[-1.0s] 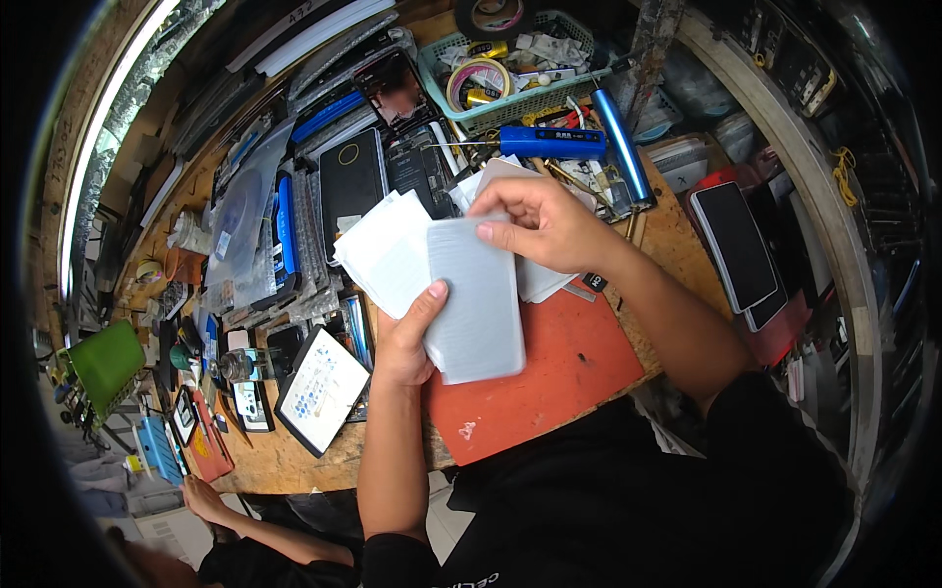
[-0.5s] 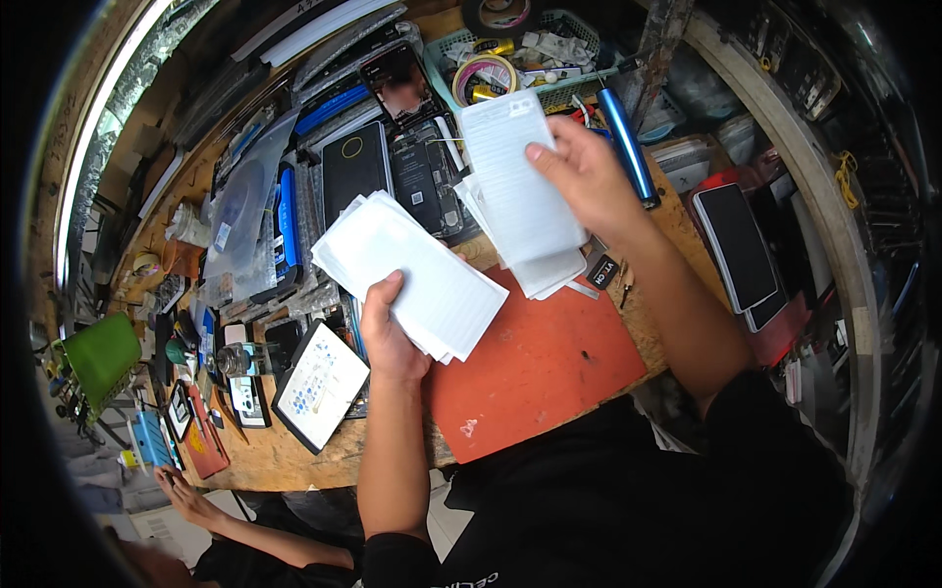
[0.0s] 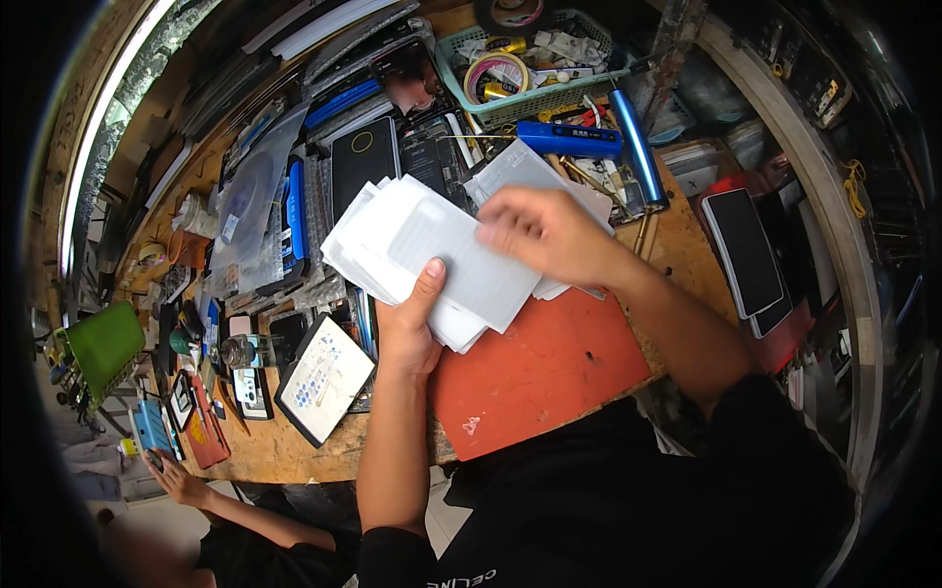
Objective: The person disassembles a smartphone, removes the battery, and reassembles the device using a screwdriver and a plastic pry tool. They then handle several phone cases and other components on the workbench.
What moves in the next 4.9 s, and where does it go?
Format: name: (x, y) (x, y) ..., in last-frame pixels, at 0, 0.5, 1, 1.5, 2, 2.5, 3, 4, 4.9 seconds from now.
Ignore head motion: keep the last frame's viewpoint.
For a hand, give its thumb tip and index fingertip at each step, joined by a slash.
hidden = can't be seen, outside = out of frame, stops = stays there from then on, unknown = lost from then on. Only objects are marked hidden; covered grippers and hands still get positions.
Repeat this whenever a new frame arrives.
stack of white sleeved back covers: (405, 268) (398, 262) (377, 262) (380, 261) (385, 261) (431, 246) (459, 243) (505, 334) (496, 360)
white labeled sleeve: (456, 256) (423, 250) (411, 241) (412, 235) (416, 238) (468, 144) (238, 437) (208, 393) (212, 360)
left hand: (436, 259)/(418, 232) (427, 262)/(415, 233) (419, 247)/(416, 222) (415, 235)/(410, 200) (417, 235)/(415, 201) (453, 223)/(455, 199) (484, 236)/(484, 204) (515, 345)/(524, 301) (220, 369)/(210, 380)
right hand: (489, 226)/(497, 219) (482, 266)/(465, 240) (503, 251)/(493, 238) (509, 258)/(497, 225) (509, 260)/(498, 228) (538, 177)/(516, 171) (265, 420)/(272, 425) (278, 464)/(264, 457) (546, 415)/(531, 412)

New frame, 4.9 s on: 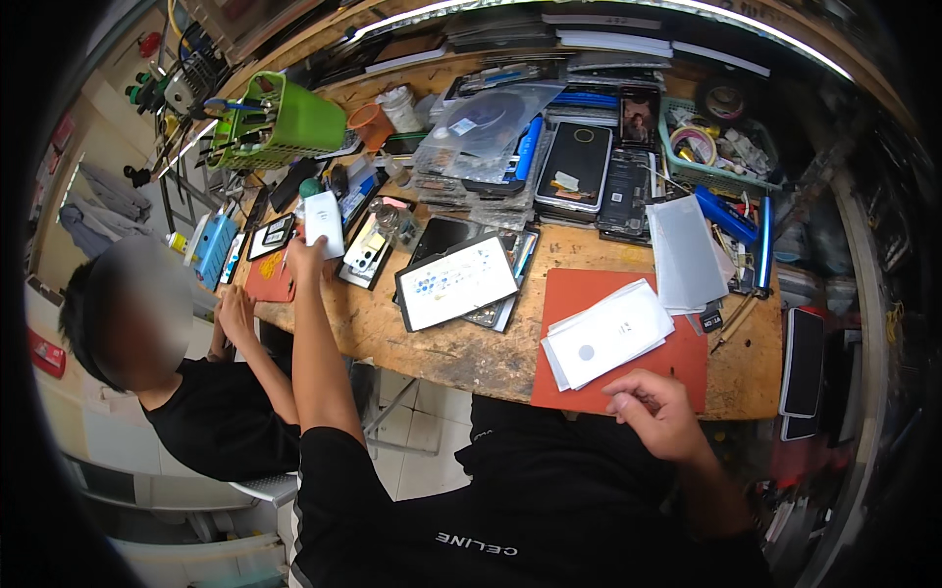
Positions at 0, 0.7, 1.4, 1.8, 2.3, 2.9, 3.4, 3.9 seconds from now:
white labeled sleeve: (324, 225) (513, 351) (561, 369) (608, 348) (632, 336) (620, 285) (604, 228) (630, 253)
white phone back glass: hidden hidden (520, 330) (323, 255) (326, 209) (354, 207) stops
pink phone back glass: (723, 263) (723, 263) (723, 263) (723, 263) (723, 263) (723, 263) (707, 256) (737, 205)
left hand: (324, 237)/(305, 240) (471, 366)/(473, 335) (488, 334)/(500, 317) (296, 268)/(301, 260) (289, 224)/(295, 221) (582, 255)/(558, 219) (588, 209)/(578, 181) (616, 244)/(617, 208)
right hand: (620, 399)/(609, 392) (540, 399)/(547, 394) (569, 396)/(575, 394) (639, 376)/(631, 377) (640, 379)/(633, 378) (618, 357)/(617, 352) (709, 264)/(713, 260) (777, 193)/(775, 191)

